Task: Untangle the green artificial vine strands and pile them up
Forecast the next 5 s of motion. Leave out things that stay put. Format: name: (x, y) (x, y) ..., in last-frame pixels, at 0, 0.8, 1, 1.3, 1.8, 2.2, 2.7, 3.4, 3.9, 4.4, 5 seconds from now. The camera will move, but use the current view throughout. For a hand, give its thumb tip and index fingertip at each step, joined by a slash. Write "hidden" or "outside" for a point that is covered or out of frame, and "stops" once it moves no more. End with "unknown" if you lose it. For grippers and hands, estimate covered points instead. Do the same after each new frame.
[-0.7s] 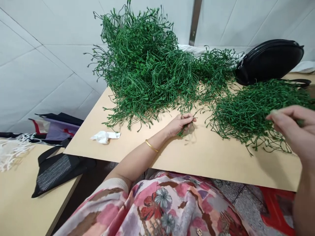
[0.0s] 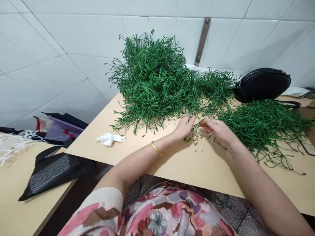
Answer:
small bunch of green vine strands: (195, 130) (196, 136) (195, 136) (194, 136) (191, 136) (192, 134) (193, 134) (192, 133) (192, 133) (195, 139) (190, 129)
left hand: (197, 117)/(194, 123) (198, 124)/(193, 126) (199, 129)/(194, 128) (197, 130)/(194, 128) (191, 134)/(189, 130) (191, 132)/(189, 128) (193, 132)/(190, 130) (193, 132)/(190, 130) (194, 133)/(190, 131) (195, 141)/(190, 136) (193, 126)/(189, 126)
right hand: (204, 119)/(203, 128) (198, 132)/(197, 131) (198, 131)/(198, 131) (196, 131)/(197, 132) (194, 136)/(194, 133) (195, 134)/(194, 132) (194, 130)/(196, 134) (194, 134)/(191, 132) (195, 130)/(195, 134) (200, 134)/(201, 139) (218, 118)/(222, 113)

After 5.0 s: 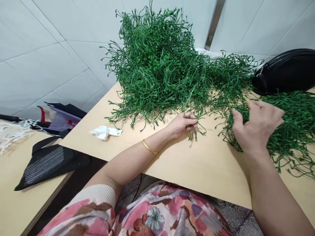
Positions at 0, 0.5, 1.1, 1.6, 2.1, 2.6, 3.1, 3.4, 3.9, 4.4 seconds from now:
small bunch of green vine strands: (195, 125) (196, 127) (197, 133) (191, 123) (194, 124) (201, 123) (200, 128) stops
left hand: (199, 121)/(194, 121) (201, 123)/(196, 125) (208, 127)/(197, 129) (192, 108)/(199, 117) (194, 108)/(203, 119) (196, 113)/(200, 118) (200, 122)/(193, 120) (200, 123)/(194, 123) (198, 129)/(196, 123) (199, 126)/(194, 121)
right hand: (232, 113)/(238, 106) (198, 126)/(196, 127) (201, 128)/(206, 139) (233, 114)/(230, 115) (193, 129)/(194, 127) (206, 123)/(204, 126) (207, 122)/(204, 126) (203, 124)/(200, 126) (203, 127)/(200, 129) (200, 129)/(195, 126)

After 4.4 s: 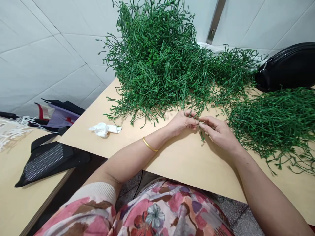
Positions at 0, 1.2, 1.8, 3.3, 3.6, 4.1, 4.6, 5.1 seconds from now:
small bunch of green vine strands: (200, 126) (201, 126) (197, 121) (193, 117) (192, 123) (198, 121) stops
left hand: (200, 123)/(195, 118) (201, 119)/(198, 117) (196, 116)/(194, 117) (200, 118)/(190, 118) (196, 112)/(189, 114) (197, 110)/(189, 112) (200, 115)/(192, 116) (202, 116)/(192, 119)
right hand: (201, 126)/(196, 123) (201, 125)/(197, 127) (203, 123)/(202, 124) (197, 125)/(198, 129) (194, 133)/(199, 140) (252, 110)/(254, 111) (198, 122)/(195, 117) (197, 124)/(193, 126)

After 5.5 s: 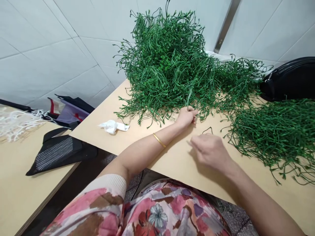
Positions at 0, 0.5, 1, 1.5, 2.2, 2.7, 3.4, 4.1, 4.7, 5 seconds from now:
small bunch of green vine strands: (190, 106) (199, 114) (207, 128) (211, 129) (214, 125) (209, 121) (202, 124) hidden hidden hidden
left hand: (203, 114)/(196, 117) (207, 122)/(198, 122) (205, 111)/(206, 119) (207, 126)/(205, 126) (208, 117)/(204, 124) (204, 116)/(199, 116) (194, 110)/(193, 111) (206, 122)/(202, 124) (203, 122)/(200, 125) (202, 123)/(200, 126)
right hand: (195, 138)/(198, 144) (259, 116)/(264, 113) (217, 123)/(215, 130) (223, 123)/(222, 128) (228, 119)/(226, 125) (259, 111)/(247, 108) (215, 125)/(211, 122) outside/(303, 210) (230, 89)/(225, 92) (221, 83)/(218, 86)

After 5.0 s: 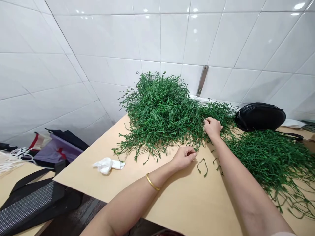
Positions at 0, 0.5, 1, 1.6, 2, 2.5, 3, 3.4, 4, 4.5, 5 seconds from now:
tangled clump of green vine strands: hidden hidden hidden (196, 137) (186, 121) (182, 137) (198, 151) (194, 149) (199, 117) (197, 131) (215, 147)
left hand: (196, 155)/(195, 159) (197, 154)/(198, 157) (199, 154)/(201, 154) (192, 139)/(191, 142) (180, 122)/(177, 129) (172, 141)/(165, 149) (198, 161)/(199, 157) (183, 151)/(183, 154) (200, 84)/(201, 87) (186, 122)/(188, 122) (202, 151)/(206, 130)
right hand: (207, 119)/(205, 120) (222, 119)/(222, 119) (231, 112)/(228, 112) (208, 150)/(206, 144) (197, 137)/(195, 136) (198, 147)/(197, 143) (204, 153)/(198, 144) (204, 153)/(194, 145) (204, 150)/(199, 146) (213, 147)/(208, 144) (223, 129)/(215, 135)

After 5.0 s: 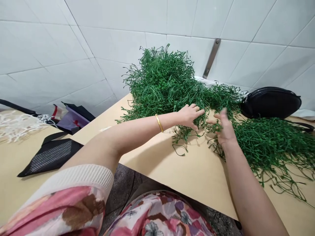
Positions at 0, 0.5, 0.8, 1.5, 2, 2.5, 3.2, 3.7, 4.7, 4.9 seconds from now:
tangled clump of green vine strands: (209, 128) (216, 138) outside (211, 110) (179, 107) (187, 126) (185, 139) (201, 140) (205, 139) (202, 131)
left hand: (197, 131)/(204, 112) (186, 114)/(190, 110) (189, 113)/(192, 106) (231, 147)/(232, 132) (179, 96)/(184, 99) (184, 115)/(189, 116) (190, 125)/(192, 125) (193, 128)/(190, 129) (206, 146)/(201, 147) (197, 136)/(194, 137)
right hand: (220, 110)/(212, 116) (226, 124)/(228, 124) (304, 123)/outside unknown

